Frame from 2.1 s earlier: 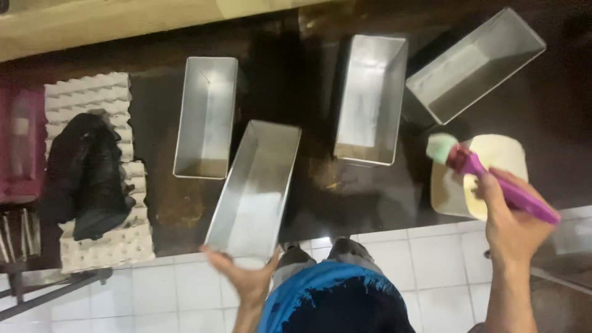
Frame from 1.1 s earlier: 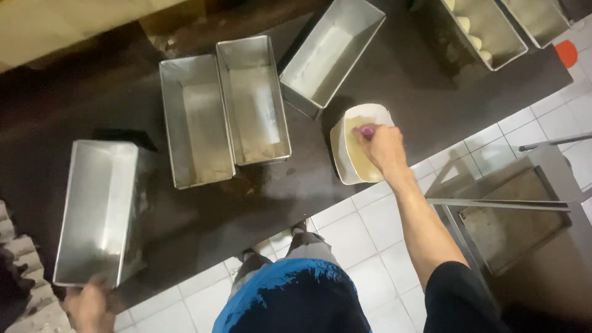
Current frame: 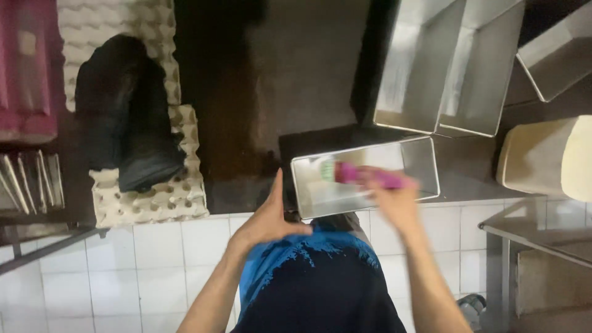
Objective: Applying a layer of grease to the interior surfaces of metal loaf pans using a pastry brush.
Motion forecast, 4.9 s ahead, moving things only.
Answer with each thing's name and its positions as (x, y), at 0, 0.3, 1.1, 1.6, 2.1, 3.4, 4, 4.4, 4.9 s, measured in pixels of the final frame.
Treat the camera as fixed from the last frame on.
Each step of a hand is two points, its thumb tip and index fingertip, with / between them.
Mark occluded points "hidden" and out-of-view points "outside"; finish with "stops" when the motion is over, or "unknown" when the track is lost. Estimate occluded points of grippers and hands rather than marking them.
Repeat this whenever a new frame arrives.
metal loaf pan: (364, 178) (350, 180) (352, 172) (351, 176) (349, 175) (341, 172) (348, 176) stops
purple pastry brush with green bristles: (365, 176) (385, 169) (294, 183) (299, 186) (336, 193) (366, 173) (317, 183) (321, 188) (303, 199)
right hand: (369, 176)/(365, 171) (376, 169)/(377, 160) (296, 185)/(294, 171) (302, 186)/(299, 173) (326, 192)/(329, 191) (355, 174)/(351, 167) (314, 190)/(312, 188) (323, 192)/(324, 192) (310, 196)/(305, 188)

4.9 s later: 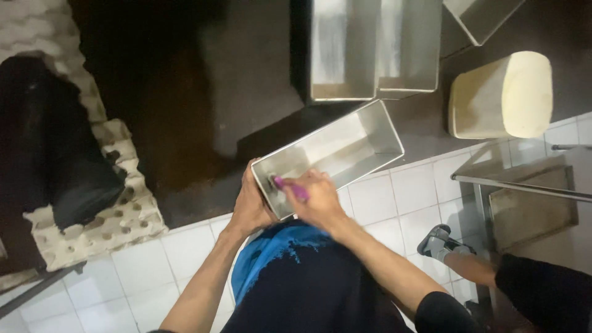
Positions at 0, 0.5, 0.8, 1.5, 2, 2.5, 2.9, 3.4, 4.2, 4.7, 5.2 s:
metal loaf pan: (327, 158) (320, 155) (300, 172) (349, 133) (327, 140) (323, 150) (285, 163) (285, 163) (273, 160) stops
purple pastry brush with green bristles: (290, 187) (273, 173) (398, 145) (332, 138) (340, 142) (342, 139) (316, 136) (240, 176) (241, 170) (229, 190) (247, 168)
left hand: (295, 212)/(269, 160) (287, 213)/(261, 160) (277, 227)/(232, 144) (345, 197)/(349, 98) (329, 207)/(312, 109) (315, 211)/(311, 117) (265, 230)/(231, 143) (246, 226)/(206, 167) (239, 222)/(201, 167) (234, 220)/(194, 168) (237, 222)/(199, 167)
right hand: (296, 183)/(291, 176) (278, 174)/(280, 170) (396, 142)/(390, 134) (342, 134)/(339, 128) (342, 150)/(339, 140) (340, 142)/(337, 133) (312, 140)/(308, 134) (240, 176)/(238, 168) (236, 172)/(229, 167) (228, 191)/(229, 192) (241, 173)/(234, 169)

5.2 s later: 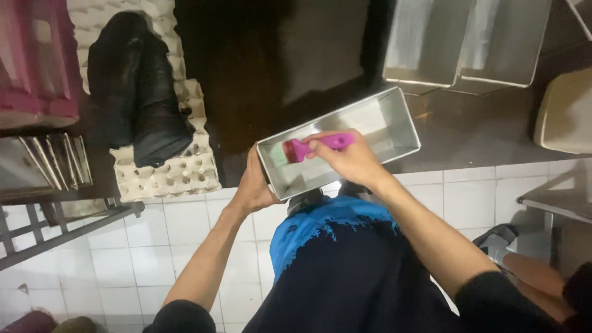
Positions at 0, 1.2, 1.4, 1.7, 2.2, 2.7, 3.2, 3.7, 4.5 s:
metal loaf pan: (338, 143) (326, 139) (326, 137) (332, 131) (331, 126) (330, 118) (322, 122) (312, 125) (284, 131)
purple pastry brush with green bristles: (313, 146) (343, 156) (324, 112) (326, 114) (376, 108) (357, 102) (372, 127) (384, 104) (311, 135)
left hand: (294, 200)/(267, 143) (297, 191)/(282, 82) (281, 170)/(269, 70) (286, 165)/(265, 64) (290, 161)/(266, 59) (283, 160)/(260, 62) (277, 166)/(253, 67) (268, 182)/(224, 61) (282, 210)/(243, 163)
right hand: (307, 150)/(299, 146) (338, 161)/(326, 146) (331, 123)/(323, 109) (329, 126)/(320, 111) (370, 123)/(367, 110) (361, 116)/(356, 106) (375, 136)/(367, 124) (386, 112)/(384, 102) (300, 136)/(312, 144)

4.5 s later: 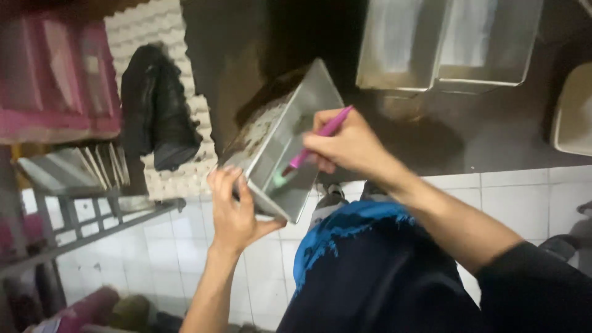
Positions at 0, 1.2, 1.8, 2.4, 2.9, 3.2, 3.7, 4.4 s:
metal loaf pan: (285, 143) (295, 141) (295, 142) (294, 154) (293, 155) (295, 160) (273, 133) (371, 15)
purple pastry brush with green bristles: (310, 148) (305, 183) (322, 127) (354, 133) (365, 110) (384, 110) (498, 136) outside
left hand: (286, 215)/(239, 175) (289, 214)/(254, 176) (292, 213)/(258, 164) (287, 227)/(271, 170) (289, 229)/(275, 176) (289, 229)/(276, 178) (281, 203)/(223, 166) (382, 117)/(321, 99)
right hand: (299, 149)/(311, 156) (301, 184)/(314, 184) (317, 130)/(323, 135) (351, 126)/(361, 130) (356, 108)/(362, 110) (370, 109)/(379, 111) (493, 127)/(492, 139) outside

